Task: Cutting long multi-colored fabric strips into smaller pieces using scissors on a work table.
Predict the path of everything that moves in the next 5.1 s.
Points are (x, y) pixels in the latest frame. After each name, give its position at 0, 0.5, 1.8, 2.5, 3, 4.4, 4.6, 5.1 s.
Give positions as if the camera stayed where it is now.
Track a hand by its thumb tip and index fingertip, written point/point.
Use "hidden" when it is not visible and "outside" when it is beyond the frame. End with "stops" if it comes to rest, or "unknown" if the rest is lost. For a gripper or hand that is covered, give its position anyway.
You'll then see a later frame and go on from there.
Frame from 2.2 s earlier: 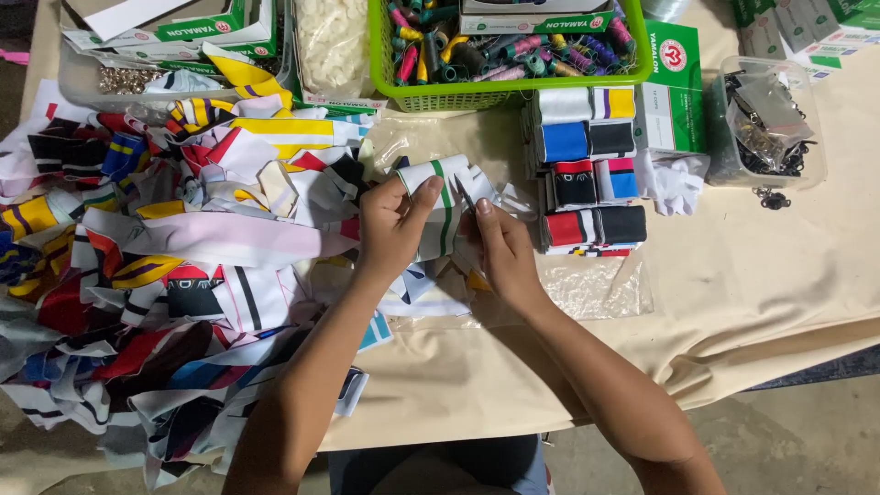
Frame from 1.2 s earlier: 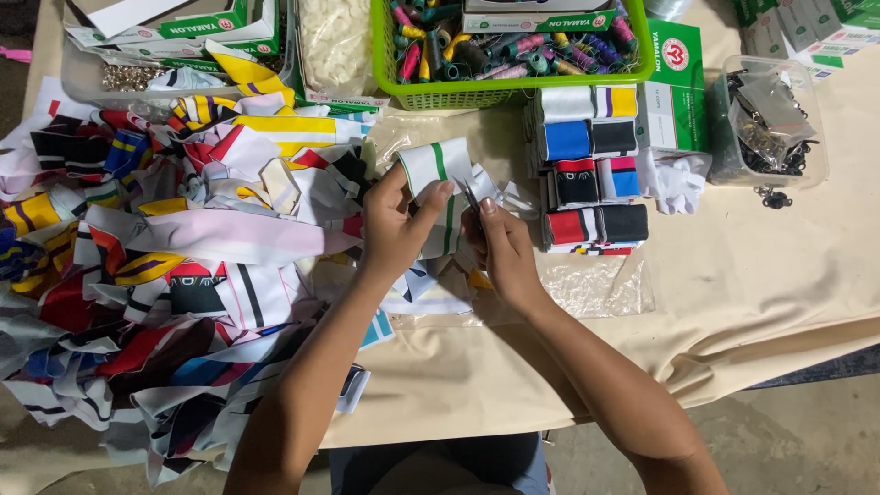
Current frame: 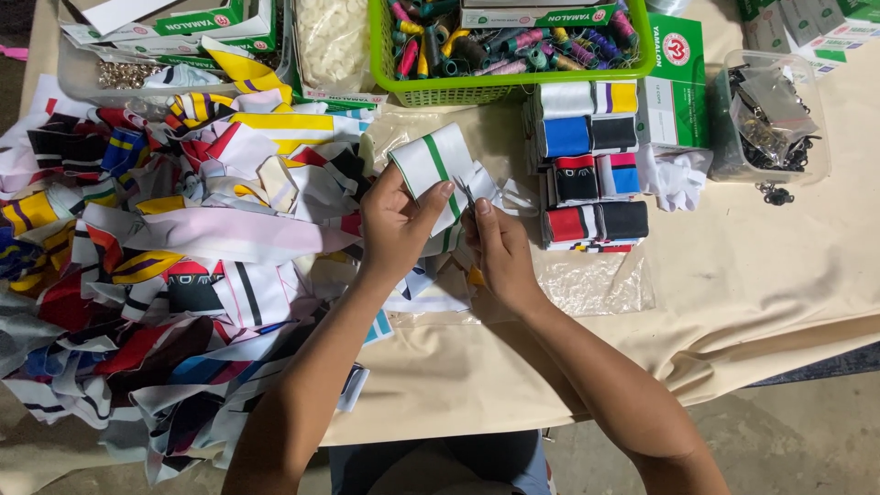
white fabric strip with green stripe: (435, 173) (436, 176) (445, 182) (446, 182) (449, 185) (455, 196) (456, 196) (462, 199)
small black thread snips: (472, 203) (473, 202) (476, 202) (477, 203) (480, 201) (485, 202) stops
left hand: (451, 184)/(440, 160) (452, 187)/(441, 164) (461, 198)/(451, 173) (462, 198)/(452, 170) (467, 202)/(458, 172) (472, 209)/(465, 176) (472, 209)/(465, 177) (476, 212)/(473, 181)
right hand: (486, 198)/(467, 238) (488, 197)/(470, 236) (492, 199)/(470, 238) (492, 199)/(474, 239) (496, 199)/(474, 238) (499, 198)/(484, 243) (502, 195)/(488, 240) (510, 192)/(493, 239)

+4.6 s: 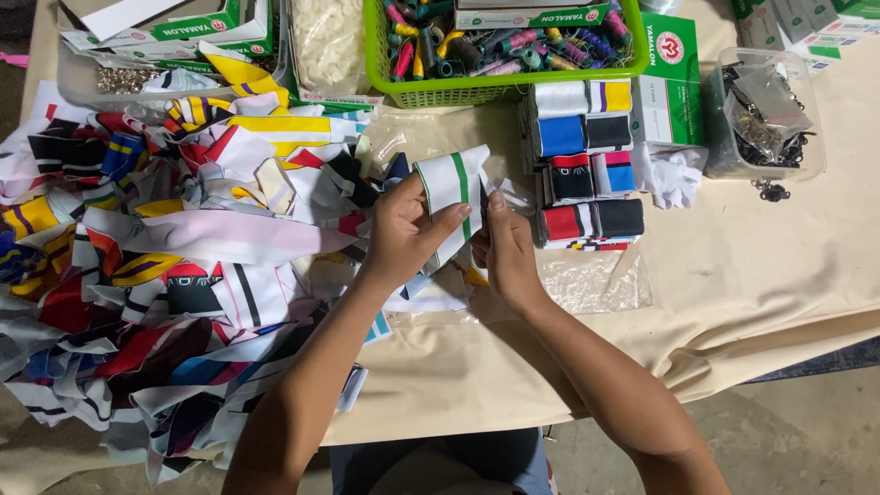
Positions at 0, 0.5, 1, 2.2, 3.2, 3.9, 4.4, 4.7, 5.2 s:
white fabric strip with green stripe: (452, 195) (458, 198) (462, 201) (427, 220) (429, 200) (441, 190) stops
small black thread snips: (484, 202) (488, 199) (493, 201) (453, 207) (464, 204) (471, 202) stops
left hand: (469, 208)/(461, 176) (473, 210)/(469, 180) (483, 215)/(479, 185) (406, 167)/(413, 177) (446, 184)/(438, 169) (464, 198)/(453, 182) stops
right hand: (499, 194)/(485, 239) (506, 191)/(490, 238) (505, 194)/(482, 232) (464, 198)/(455, 246) (478, 197)/(458, 241) (485, 200)/(466, 241) (485, 199)/(470, 241) stops

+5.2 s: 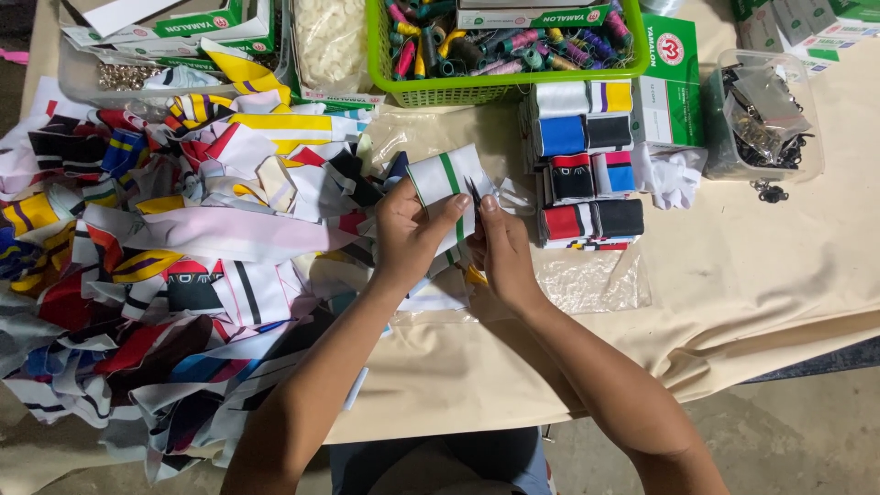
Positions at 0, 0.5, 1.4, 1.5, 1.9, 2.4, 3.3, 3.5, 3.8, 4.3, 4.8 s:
white fabric strip with green stripe: (445, 190) (450, 192) (452, 193) (440, 186) (426, 212) (444, 215) (438, 222) (438, 222) (429, 222) stops
small black thread snips: (476, 202) (478, 199) (484, 199) (486, 194) (507, 188) (491, 183) (473, 198) (474, 198) (477, 196) (473, 201) (483, 184)
left hand: (467, 200)/(456, 186) (472, 202)/(462, 185) (470, 202)/(463, 185) (449, 191)/(444, 169) (428, 160)/(420, 179) (445, 185)/(454, 193) (429, 195)/(439, 198) (444, 206)/(442, 196) (422, 194)/(421, 188) (430, 197)/(431, 198) (417, 195)/(420, 203)
right hand: (491, 197)/(475, 239) (492, 196)/(480, 242) (497, 192)/(474, 237) (504, 192)/(475, 233) (476, 192)/(477, 183) (462, 196)/(469, 205) (449, 207)/(461, 222) (449, 206)/(459, 219) (449, 206)/(453, 209) (454, 214)/(453, 215) (494, 180)/(473, 217)

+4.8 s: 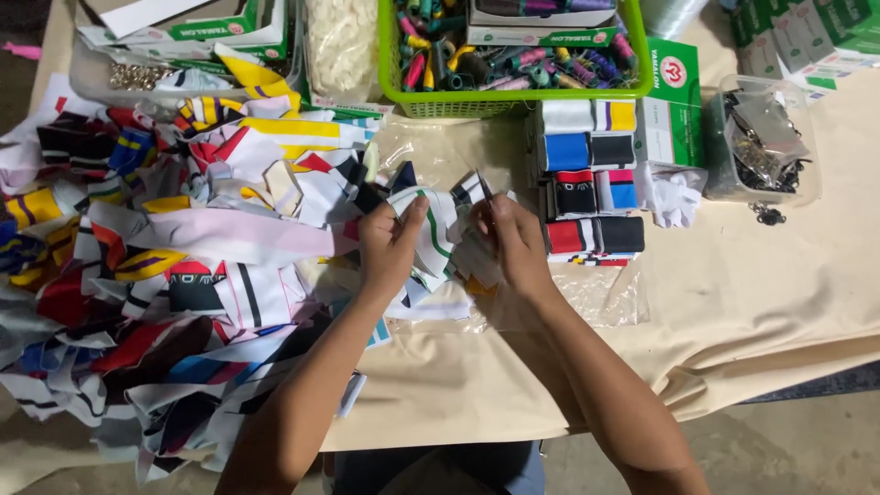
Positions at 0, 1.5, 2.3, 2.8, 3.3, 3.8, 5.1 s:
small black thread snips: (488, 198) (454, 224) stops
left hand: (421, 206)/(424, 214) (428, 207)/(424, 198) (428, 209)/(422, 199) (435, 212)/(430, 203) stops
right hand: (499, 194)/(476, 230) (459, 215)/(451, 256) (463, 213)/(458, 257) (465, 211)/(462, 256) stops

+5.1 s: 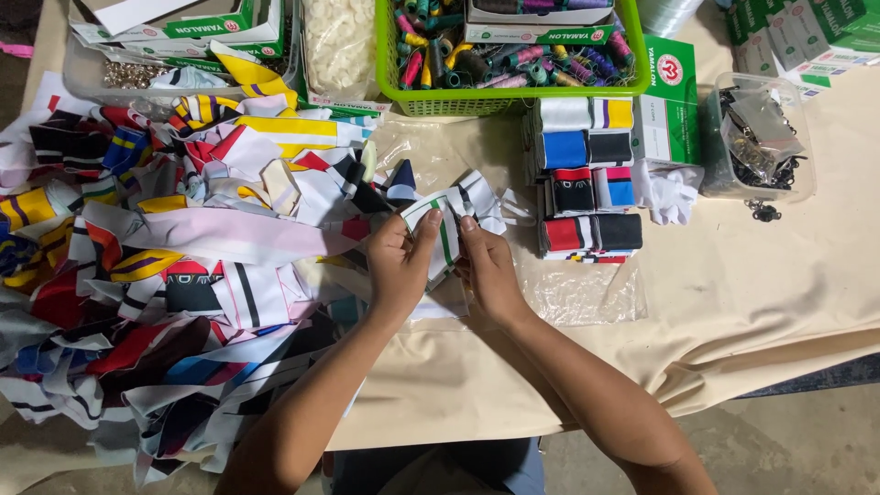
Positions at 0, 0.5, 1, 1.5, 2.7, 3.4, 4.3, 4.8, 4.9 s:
left hand: (437, 213)/(440, 220) (434, 220)/(434, 225) (445, 211)/(446, 213) (433, 208)/(439, 211) (423, 201)/(431, 192) (434, 207)/(435, 199) (439, 213)/(439, 204) stops

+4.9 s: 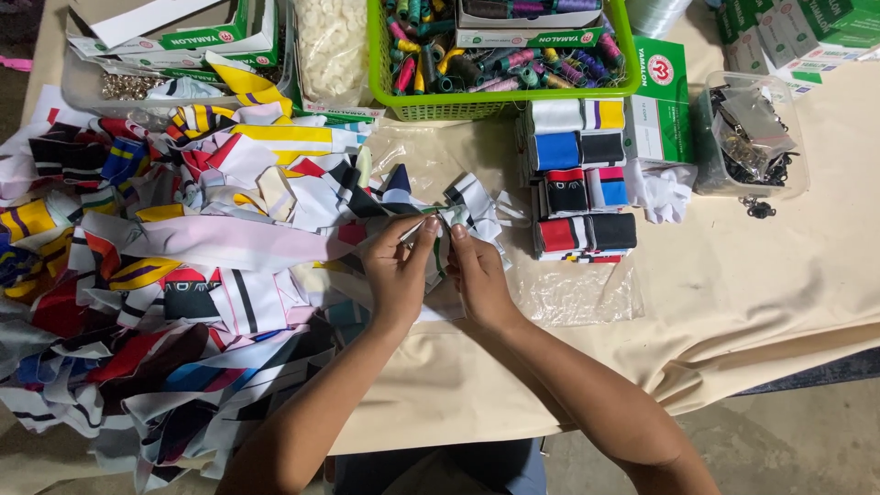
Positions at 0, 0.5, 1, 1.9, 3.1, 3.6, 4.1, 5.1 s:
white fabric strip with green stripe: (435, 246) (436, 246) (385, 255) (424, 256) (392, 248) (392, 248) (416, 264) (383, 247)
small black thread snips: (447, 231) (447, 226) (480, 217) (632, 118) (698, 51) (465, 248) (849, 64) (470, 187)
thin white fabric trimming: hidden hidden hidden (515, 167) (537, 188) (440, 258) (748, 96) hidden
left hand: (435, 221)/(435, 212) (436, 220)/(437, 213) (322, 178)/(323, 168) (433, 237)/(427, 210) (483, 278)/(496, 284) (445, 239)/(456, 228) (404, 251)/(410, 227) (358, 181)/(371, 202)
right hand: (456, 223)/(452, 268) (452, 221)/(452, 266) (453, 226)/(466, 217) (573, 121)/(563, 131) (622, 49)/(608, 86) (438, 268)/(450, 276) (782, 78)/(795, 105) (469, 204)/(489, 167)

